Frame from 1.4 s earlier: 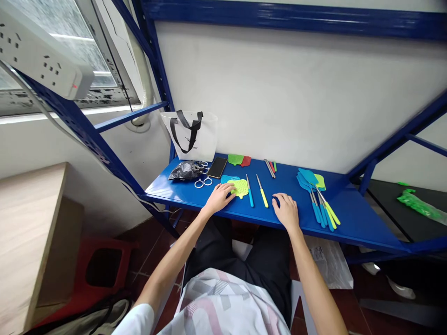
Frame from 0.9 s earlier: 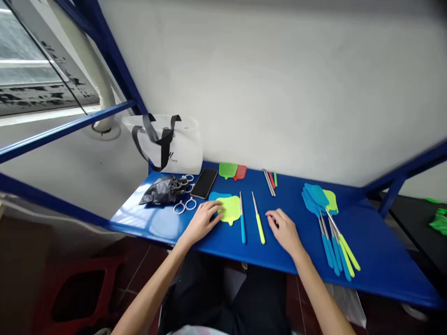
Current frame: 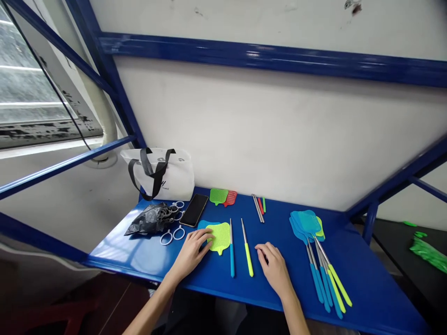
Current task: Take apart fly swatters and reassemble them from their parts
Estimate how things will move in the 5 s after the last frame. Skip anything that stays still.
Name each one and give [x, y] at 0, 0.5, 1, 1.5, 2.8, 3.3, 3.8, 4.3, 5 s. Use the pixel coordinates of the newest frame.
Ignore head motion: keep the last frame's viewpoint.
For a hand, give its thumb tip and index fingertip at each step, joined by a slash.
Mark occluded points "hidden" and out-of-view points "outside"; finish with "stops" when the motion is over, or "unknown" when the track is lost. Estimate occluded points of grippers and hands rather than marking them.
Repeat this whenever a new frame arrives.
yellow-green fly swatter head: [219, 236] [219, 236] [219, 236] [218, 237] [216, 240] [201, 232] [189, 231] [212, 251] [225, 262]
telescopic swatter handle with blue grip: [232, 249] [232, 249] [232, 249] [232, 249] [241, 251] [244, 247] [253, 240] [253, 241] [251, 244]
telescopic swatter handle with yellow-green grip: [247, 248] [247, 248] [247, 248] [247, 248] [243, 249] [249, 252] [253, 262] [253, 264] [253, 267]
left hand: [210, 242]/[216, 239] [212, 244]/[216, 234] [211, 246]/[216, 239] [213, 249]/[213, 242] [214, 254]/[217, 241] [203, 238]/[202, 221] [200, 238]/[201, 228] [217, 256]/[218, 238] [213, 246]/[213, 241]
right hand: [260, 250]/[254, 250] [258, 251]/[253, 250] [260, 249]/[255, 249] [259, 250]/[256, 247] [242, 258]/[236, 251] [246, 251]/[245, 242] [255, 248]/[255, 235] unknown

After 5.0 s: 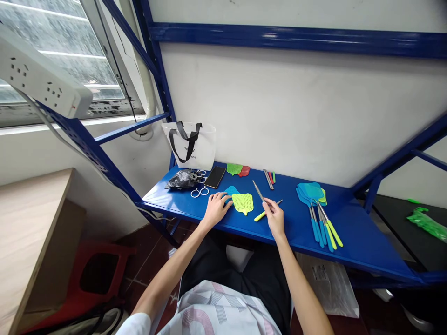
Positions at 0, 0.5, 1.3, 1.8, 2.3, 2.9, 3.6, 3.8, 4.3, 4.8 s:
blue fly swatter head: [231, 192] [227, 200] [215, 188] [212, 188] [213, 188] [216, 189] stops
telescopic swatter handle with blue grip: [263, 200] [259, 202] [252, 210] stops
left hand: [232, 201]/[231, 199] [228, 209]/[223, 192] [223, 188]/[224, 190] [224, 189]/[225, 192] [225, 191]/[226, 195] [225, 191]/[227, 196] stops
right hand: [264, 202]/[262, 199] [260, 204]/[257, 201] [252, 210]/[249, 206] stops

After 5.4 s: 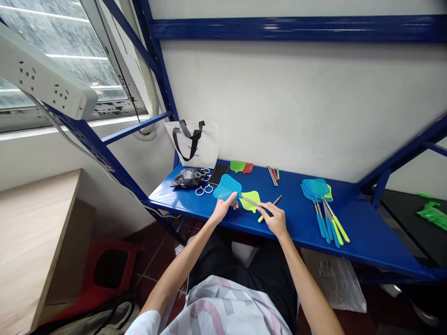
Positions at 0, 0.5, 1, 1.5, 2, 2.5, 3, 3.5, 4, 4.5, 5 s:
yellow-green fly swatter head: [250, 200] [250, 200] [251, 200] [238, 205] [238, 195] [224, 188] [228, 188] [226, 187] [226, 185] [230, 187] [231, 183]
blue fly swatter head: [228, 188] [229, 189] [261, 167] [254, 180] [258, 179] stops
telescopic swatter handle with blue grip: [258, 207] [259, 207] [272, 196] [261, 203] [252, 200] stops
telescopic swatter handle with yellow-green grip: [270, 207] [270, 207] [270, 207] [270, 207] [268, 209] [264, 208] [257, 210] stops
left hand: [237, 193]/[239, 196] [239, 193]/[240, 199] [254, 212]/[254, 204] [239, 212]/[235, 192] [236, 207]/[232, 187] [232, 190]/[232, 187] [236, 192]/[238, 190] [234, 190]/[236, 188] [236, 193]/[239, 193] [241, 194]/[244, 195] [252, 205]/[253, 210]
right hand: [259, 208]/[256, 205] [259, 208]/[257, 206] [272, 198]/[270, 199] [261, 198]/[262, 202] [267, 200]/[270, 203] [265, 205]/[269, 201] [255, 212]/[252, 205] [254, 213]/[251, 207] [254, 213]/[249, 208] [255, 213]/[251, 208] [254, 212]/[251, 205]

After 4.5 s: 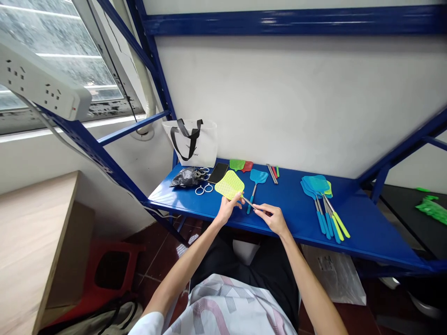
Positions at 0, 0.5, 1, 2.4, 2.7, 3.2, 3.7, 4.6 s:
yellow-green fly swatter head: [230, 185] [231, 181] [239, 173] [246, 177] stops
telescopic swatter handle with yellow-green grip: [257, 210] [255, 208] [233, 205] [242, 202] stops
left hand: [241, 193]/[244, 193] [252, 203]/[253, 208] [239, 193]/[235, 202] [244, 202]/[238, 206] [238, 197]/[237, 201] [238, 199]/[239, 194] stops
right hand: [255, 211]/[251, 206] [254, 210]/[251, 203] [256, 205]/[253, 207] [250, 208]/[251, 210] [266, 203]/[262, 198] stops

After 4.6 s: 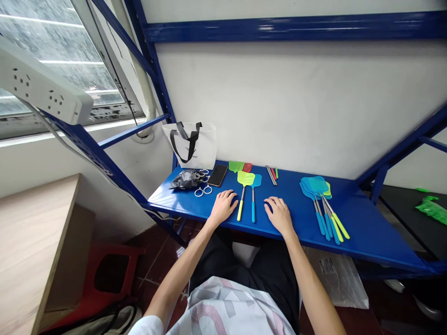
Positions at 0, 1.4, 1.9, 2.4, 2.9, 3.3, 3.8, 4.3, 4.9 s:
yellow-green fly swatter head: [246, 179] [246, 179] [246, 179] [246, 179] [246, 179] [241, 179] [280, 175] [247, 178] [234, 182]
telescopic swatter handle with yellow-green grip: [242, 203] [242, 203] [242, 203] [242, 203] [241, 203] [238, 205] [259, 210] [263, 211] [257, 215]
left hand: [237, 200]/[239, 195] [237, 200]/[238, 195] [237, 200]/[238, 196] [237, 200]/[238, 195] [243, 201]/[236, 206] [240, 204]/[237, 210] [259, 215]/[252, 220] [253, 202]/[258, 203] [248, 199]/[253, 201]
right hand: [267, 204]/[263, 201] [267, 204]/[263, 201] [267, 204]/[263, 201] [267, 204]/[263, 201] [267, 204]/[263, 201] [267, 204]/[263, 201] [261, 199]/[254, 198] [259, 203]/[255, 205] [249, 206]/[244, 209]

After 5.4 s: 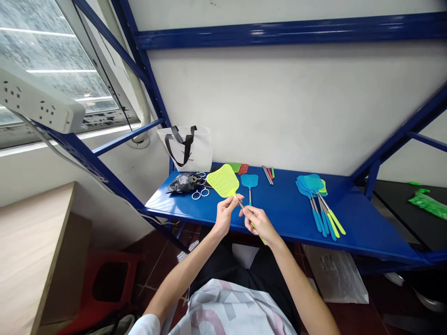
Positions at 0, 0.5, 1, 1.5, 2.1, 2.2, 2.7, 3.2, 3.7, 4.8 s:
yellow-green fly swatter head: [223, 181] [205, 176] [213, 171] [185, 167] [191, 179] [204, 183] [224, 189] [213, 181] [153, 168] [222, 188]
telescopic swatter handle with yellow-green grip: [251, 221] [250, 210] [250, 212] [244, 208] [247, 208] [248, 214] [254, 216] [252, 213] [241, 205] [257, 215]
left hand: [238, 197]/[243, 198] [225, 187]/[230, 189] [231, 189]/[236, 191] [206, 179]/[209, 179] [216, 190]/[223, 195] [225, 195]/[232, 200] [242, 202]/[248, 207] [230, 193]/[238, 199] [179, 175]/[183, 180] [244, 202]/[251, 211]
right hand: [242, 207]/[239, 216] [246, 209]/[243, 205] [248, 210]/[246, 220] [253, 212]/[253, 221] [252, 211]/[250, 217] [248, 212]/[246, 218] [247, 210]/[243, 213] [248, 211]/[249, 220] [267, 215]/[273, 225] [249, 211]/[245, 215]

